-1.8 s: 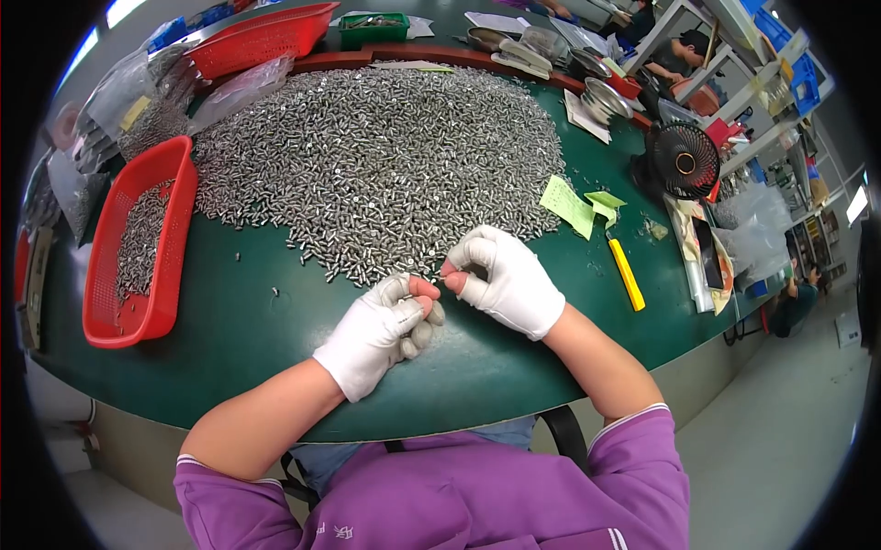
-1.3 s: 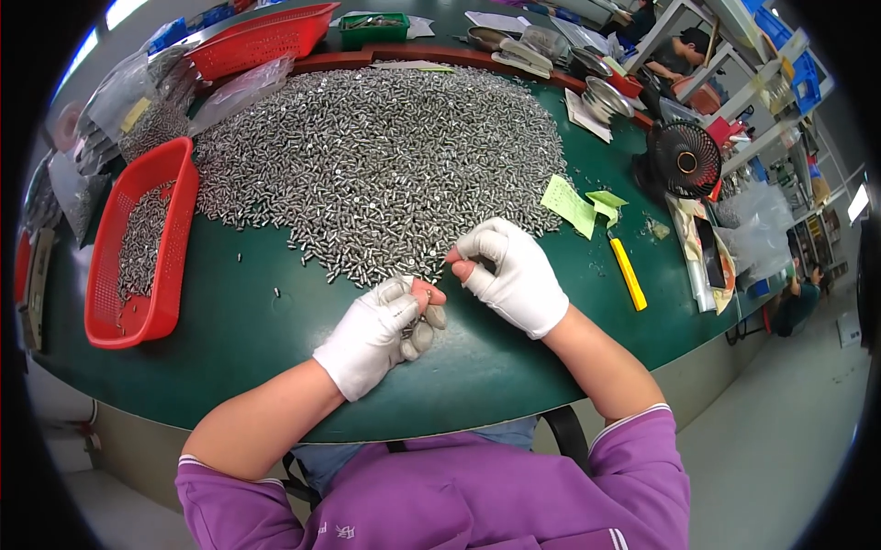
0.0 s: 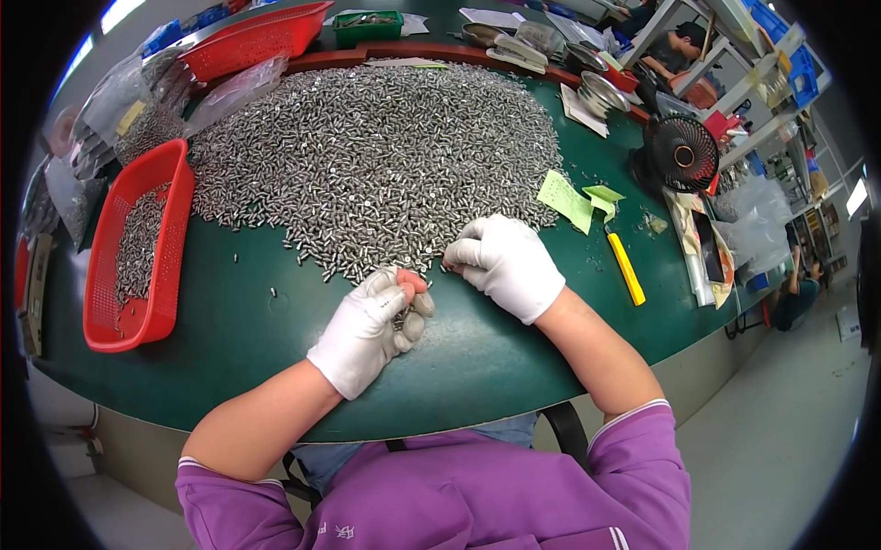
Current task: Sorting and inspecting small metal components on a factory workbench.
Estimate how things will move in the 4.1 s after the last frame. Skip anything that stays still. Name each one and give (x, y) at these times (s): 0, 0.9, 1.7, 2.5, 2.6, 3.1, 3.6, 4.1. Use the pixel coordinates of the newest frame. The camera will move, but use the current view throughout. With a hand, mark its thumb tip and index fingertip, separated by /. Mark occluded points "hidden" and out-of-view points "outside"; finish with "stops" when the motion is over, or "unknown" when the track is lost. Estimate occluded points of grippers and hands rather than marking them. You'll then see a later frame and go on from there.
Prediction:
small metal pin: hidden hidden hidden hidden (451, 249) (433, 287) stops
right hand: (457, 268)/(454, 263) (448, 274)/(448, 264) (452, 268)/(449, 258) (461, 251)/(459, 243) (462, 251)/(460, 241) (437, 291)/(440, 279) (443, 298)/(439, 282) (440, 300)/(443, 284)

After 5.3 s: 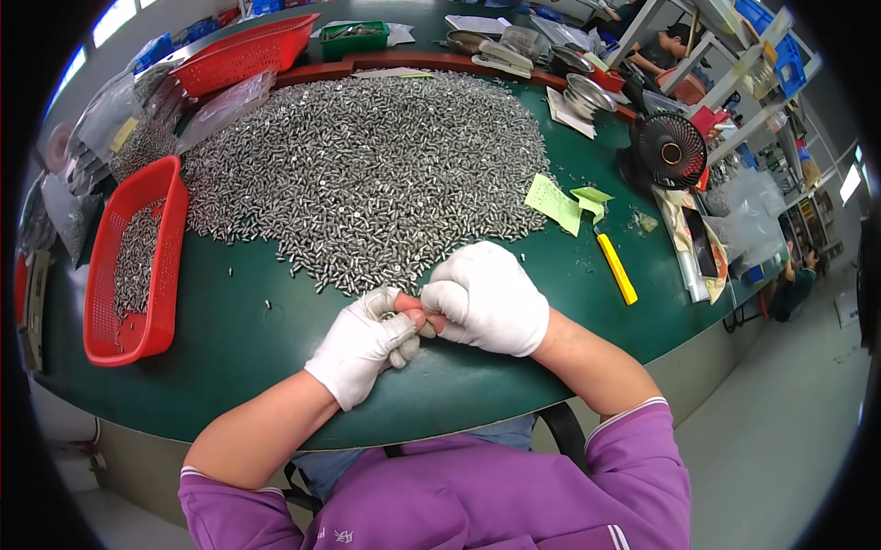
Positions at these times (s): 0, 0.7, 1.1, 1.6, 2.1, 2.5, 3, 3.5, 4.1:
left hand: (417, 313)/(414, 312) (395, 283)/(397, 283) (416, 302)/(418, 298) (387, 277)/(411, 283) (387, 279)/(409, 287) (395, 281)/(415, 288) (394, 280)/(414, 289) (421, 303)/(423, 302) (409, 289)/(426, 301)
right hand: (429, 322)/(429, 302) (432, 296)/(432, 285) (434, 294)/(434, 284) (491, 253)/(491, 259) (477, 250)/(469, 253) (451, 277)/(459, 270) (448, 270)/(446, 259) (433, 298)/(435, 281) (465, 247)/(467, 244)

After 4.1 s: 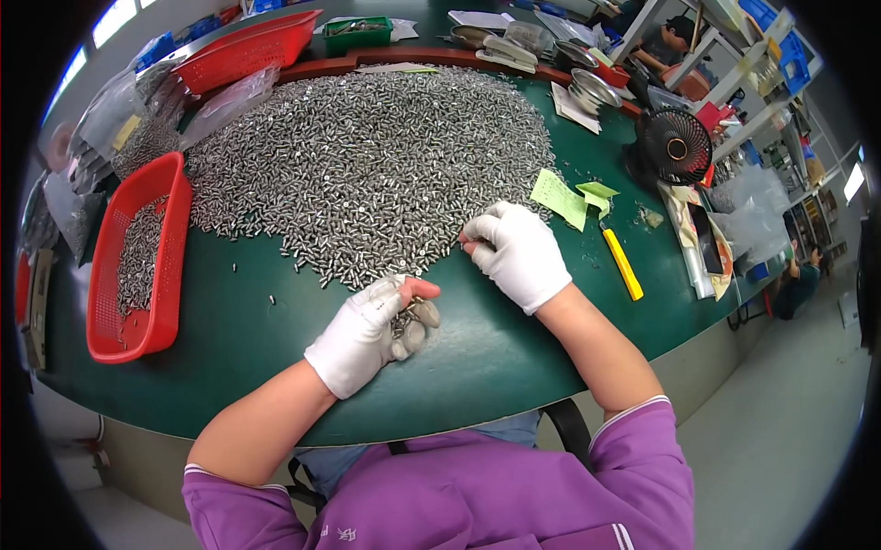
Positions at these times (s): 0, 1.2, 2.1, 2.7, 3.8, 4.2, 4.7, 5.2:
left hand: (413, 284)/(430, 296) (415, 290)/(424, 295) (410, 283)/(428, 296) (421, 294)/(425, 294) (421, 295)/(425, 284) (422, 298)/(420, 294) stops
right hand: (469, 242)/(471, 239) (479, 245)/(480, 240) (457, 256)/(458, 246) (432, 295)/(434, 284) (431, 293)/(434, 280) (433, 304)/(434, 286) stops

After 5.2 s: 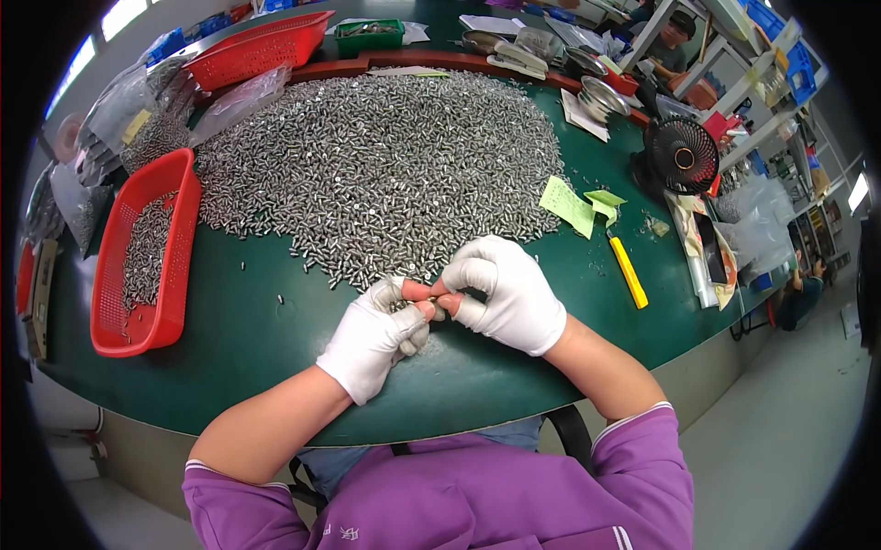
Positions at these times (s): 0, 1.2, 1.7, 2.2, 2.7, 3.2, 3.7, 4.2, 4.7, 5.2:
handful of small metal pins: hidden hidden hidden (405, 324) (401, 321) (405, 322) (405, 320) (402, 321) (392, 315) (385, 310)
small metal pin: hidden (481, 238) (442, 281) hidden hidden hidden hidden hidden hidden hidden
left hand: (429, 302)/(425, 296) (419, 294)/(421, 292) (424, 298)/(428, 287) (417, 287)/(420, 293) (414, 287)/(420, 288) (416, 288)/(424, 295) (411, 281)/(427, 287) (411, 288)/(422, 290) (398, 285)/(402, 286) (391, 279)/(395, 281)
right hand: (443, 301)/(449, 291) (488, 239)/(489, 233) (447, 286)/(451, 274) (476, 242)/(477, 232) (474, 248)/(476, 243) (455, 262)/(452, 250) (461, 257)/(465, 252) (455, 269)/(451, 261) (434, 275)/(438, 267) (437, 267)/(438, 261)

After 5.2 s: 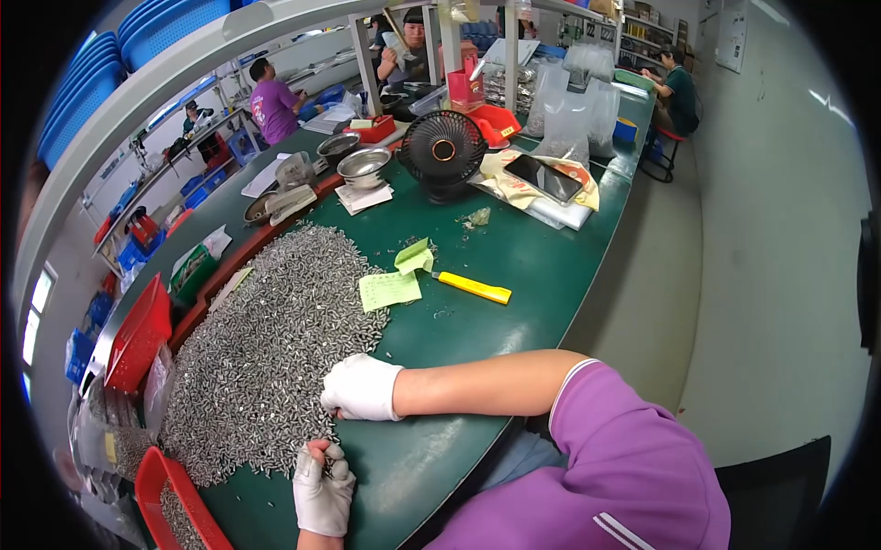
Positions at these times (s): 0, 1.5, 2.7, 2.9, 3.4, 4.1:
small metal pin: hidden hidden hidden hidden (357, 384) (341, 439)
left hand: (313, 448)/(320, 445) (316, 446)/(330, 446) (312, 450)/(324, 444) (314, 450)/(324, 444) (319, 447)/(325, 441) (334, 441)/(338, 441)
right hand: (342, 412)/(342, 407) (338, 445)/(329, 438) (379, 367)/(377, 374) (367, 339)/(355, 351) (364, 378)/(357, 375) (349, 444)/(336, 430)

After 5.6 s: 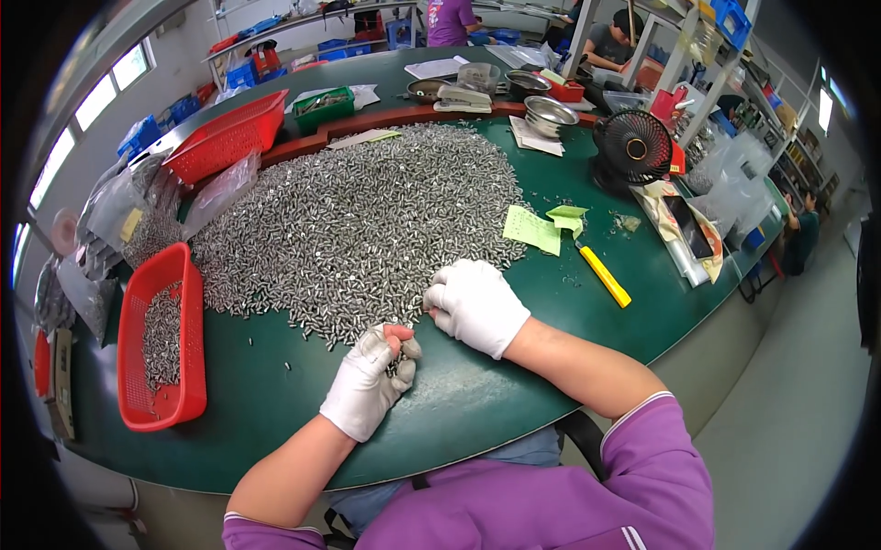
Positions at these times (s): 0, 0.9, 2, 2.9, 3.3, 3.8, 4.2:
right hand: (434, 311)/(436, 305) (414, 350)/(417, 332) (437, 305)/(435, 299) (435, 312)/(428, 303) (431, 324)/(432, 311) (427, 319)/(420, 311) (430, 317)/(426, 309)

